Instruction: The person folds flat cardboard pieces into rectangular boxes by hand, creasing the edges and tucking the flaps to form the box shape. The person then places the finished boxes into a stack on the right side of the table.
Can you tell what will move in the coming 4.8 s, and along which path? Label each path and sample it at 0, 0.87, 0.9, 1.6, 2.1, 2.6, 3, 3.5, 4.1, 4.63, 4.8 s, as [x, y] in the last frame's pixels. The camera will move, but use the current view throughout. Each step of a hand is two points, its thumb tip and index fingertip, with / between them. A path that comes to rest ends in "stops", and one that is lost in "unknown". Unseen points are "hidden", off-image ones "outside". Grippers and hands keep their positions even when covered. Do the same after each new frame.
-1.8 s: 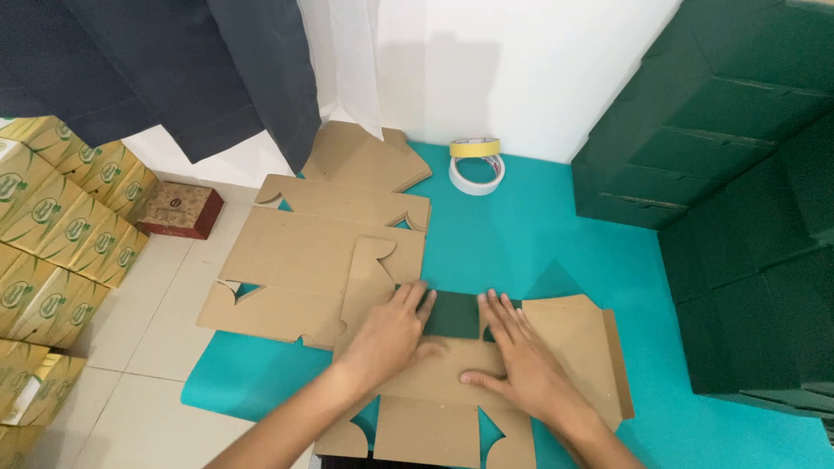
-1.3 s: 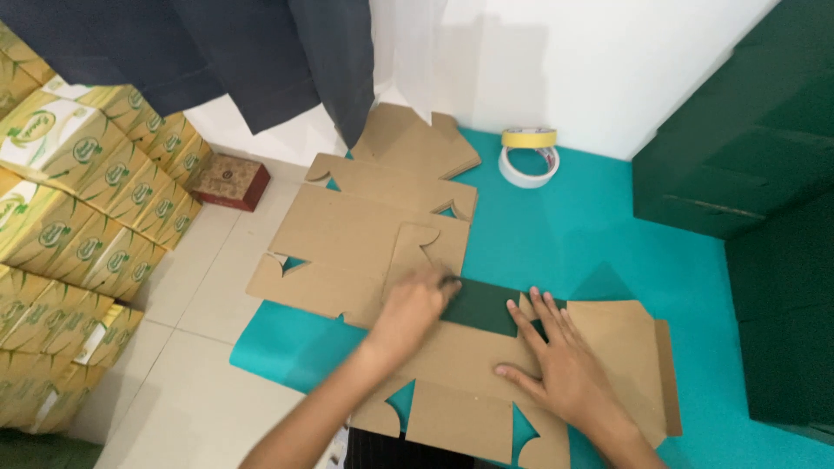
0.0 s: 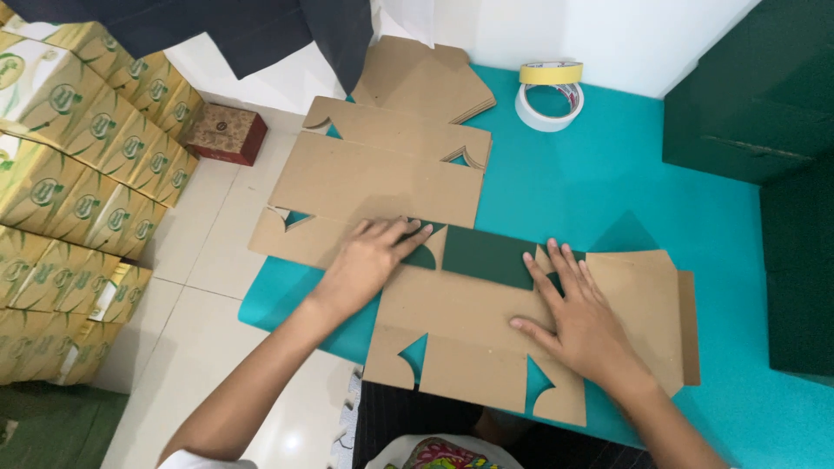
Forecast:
green and brown folding cardboard box: [502, 320] [527, 305] [528, 304] [548, 300] [555, 300] [566, 309] [573, 320] [574, 322] [578, 309] stops
left hand: [398, 250]/[425, 238] [379, 344]/[394, 338] [381, 343]/[397, 337] [391, 316]/[401, 316] [412, 354]/[433, 350] [459, 337]/[464, 338] [444, 336]/[445, 341] [443, 342]/[462, 344] [477, 343]/[483, 346] [489, 347]/[498, 350] [501, 349]/[501, 322]
right hand: [512, 322]/[521, 257] [495, 411]/[498, 381] [498, 408]/[497, 380] [509, 371]/[489, 356] [512, 344]/[507, 332] [516, 348]/[498, 335] [517, 346]/[500, 337] [514, 351]/[492, 340] [524, 349]/[510, 344] [520, 353]/[499, 349] [524, 353]/[503, 332]

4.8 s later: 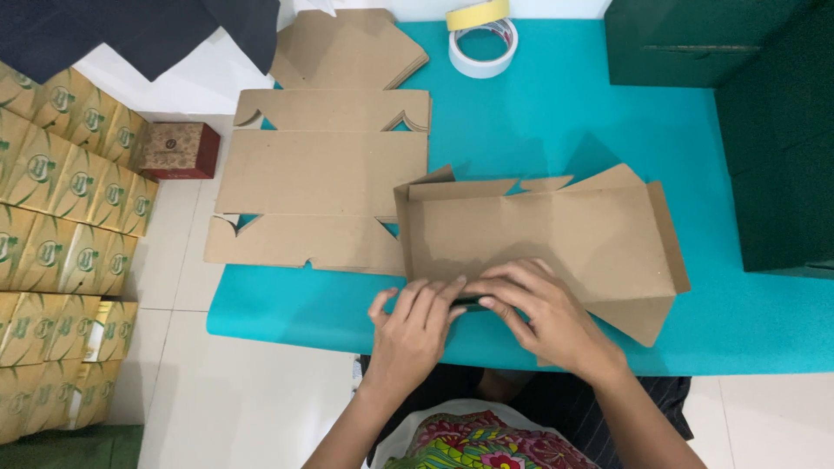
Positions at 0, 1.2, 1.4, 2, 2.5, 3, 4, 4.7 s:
green and brown folding cardboard box: [534, 250] [573, 256] [573, 249] [560, 248] [548, 236] [543, 226] [554, 227] [557, 228]
left hand: [465, 306]/[460, 279] [468, 317]/[465, 317] [476, 322]/[471, 323] [497, 328]/[483, 329] [467, 351]/[454, 311] [472, 323]/[487, 314] [532, 290]/[529, 282] [529, 291]/[522, 296]
right hand: [486, 305]/[465, 288] [547, 320]/[554, 325] [547, 305]/[554, 306] [542, 332]/[508, 307] [520, 333]/[538, 323] [621, 224]/[592, 226] [564, 337]/[577, 330] [567, 319]/[565, 309]

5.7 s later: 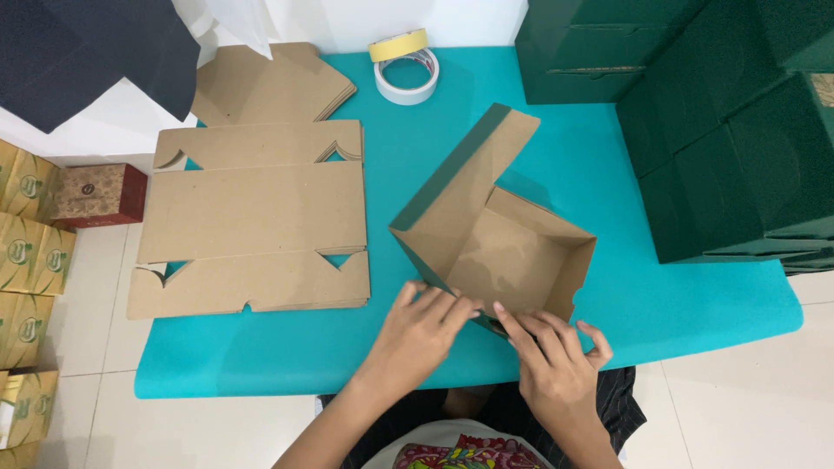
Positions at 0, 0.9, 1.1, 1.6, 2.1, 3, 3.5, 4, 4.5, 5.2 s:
green and brown folding cardboard box: [495, 241] [486, 236] [487, 233] [485, 235] [493, 235] [476, 231] [464, 226] [470, 226] [463, 226] [489, 242]
left hand: [472, 312]/[475, 309] [431, 327]/[440, 310] [443, 323]/[446, 312] [442, 318]/[443, 312] [447, 321]/[449, 317] [463, 312]/[475, 317] [477, 319]/[474, 305] [443, 335]/[441, 322] [441, 315]/[441, 313] [436, 327]/[446, 330]
right hand: [534, 331]/[499, 304] [517, 326]/[507, 301] [497, 340]/[490, 301] [535, 335]/[520, 323] [526, 331]/[520, 324] [547, 333]/[526, 339] [516, 324]/[514, 324] [506, 317]/[507, 315] [496, 324]/[492, 324] [492, 322]/[493, 322]

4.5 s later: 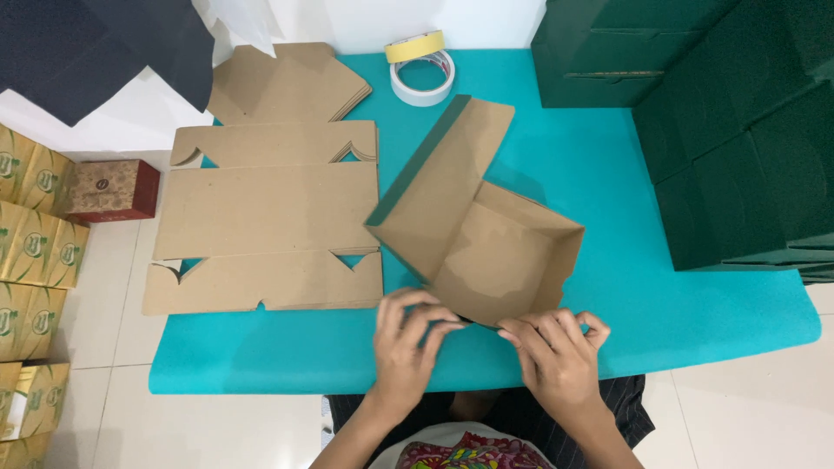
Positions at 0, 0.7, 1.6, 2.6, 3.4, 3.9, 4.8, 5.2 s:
green and brown folding cardboard box: [477, 228] [504, 245] [479, 227] [483, 230] [491, 232] [508, 252] [498, 258] [497, 263]
left hand: [454, 317]/[454, 315] [448, 329]/[458, 332] [439, 313]/[437, 314] [449, 310]/[448, 305] [452, 314]/[460, 302] [458, 340]/[446, 306] [353, 262]/[362, 207] [419, 210]/[441, 173]
right hand: [508, 327]/[505, 327] [505, 325]/[506, 325] [508, 323]/[498, 319] [502, 325]/[494, 322] [497, 331]/[490, 326] [557, 318]/[542, 288] [633, 305]/[672, 245] [616, 203]/[589, 171]

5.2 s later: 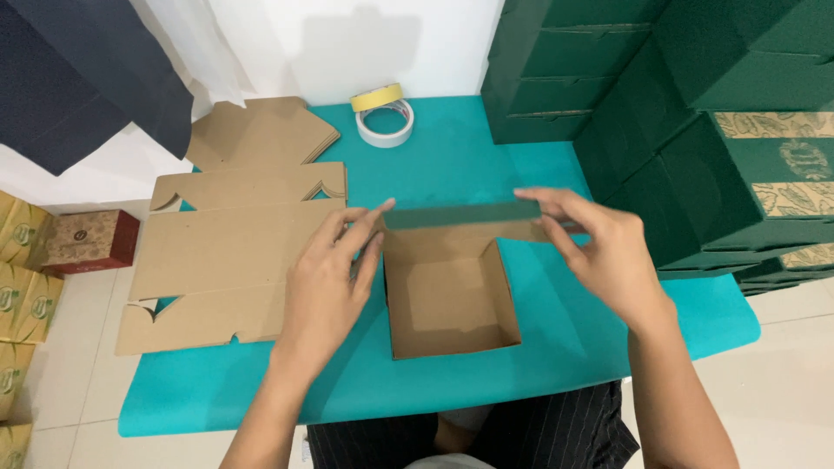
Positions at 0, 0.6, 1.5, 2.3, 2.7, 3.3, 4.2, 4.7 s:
green and brown folding cardboard box: [450, 280] [448, 288] [452, 297] [450, 299] [448, 298] [450, 296] [496, 277] outside
left hand: [376, 237]/[393, 203] [366, 317]/[383, 274] [381, 335]/[388, 291] [403, 350]/[409, 310] [396, 341]/[406, 313] [443, 284]/[431, 235] [419, 278]/[409, 270] [755, 311]/[726, 209]
right hand: [546, 221]/[520, 195] [536, 311]/[508, 305] [530, 349]/[503, 314] [514, 345]/[491, 326] [500, 344]/[482, 322] [461, 284]/[467, 237] [591, 323]/[593, 279] outside

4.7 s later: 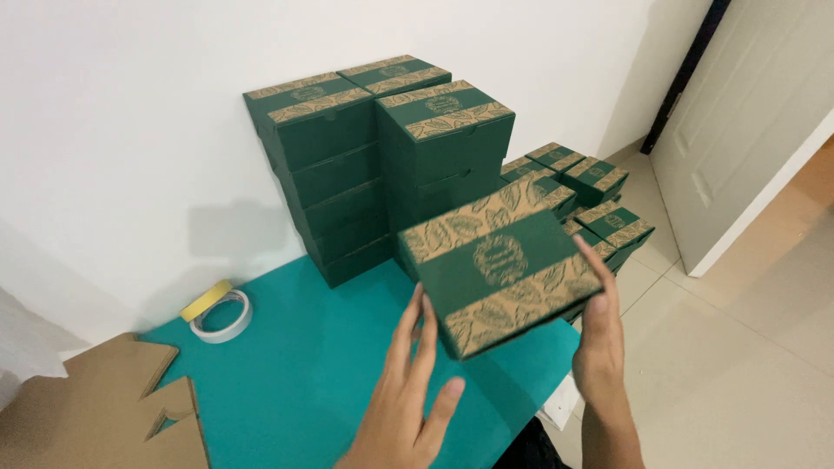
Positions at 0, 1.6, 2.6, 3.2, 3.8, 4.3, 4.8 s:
flat brown die-cut cardboard sheet: [111, 419] [111, 419] outside outside outside outside outside
left hand: [465, 369]/[439, 298] outside/[418, 415] outside outside outside outside outside
right hand: [599, 298]/[578, 247] [531, 294]/[535, 292] outside outside outside outside outside

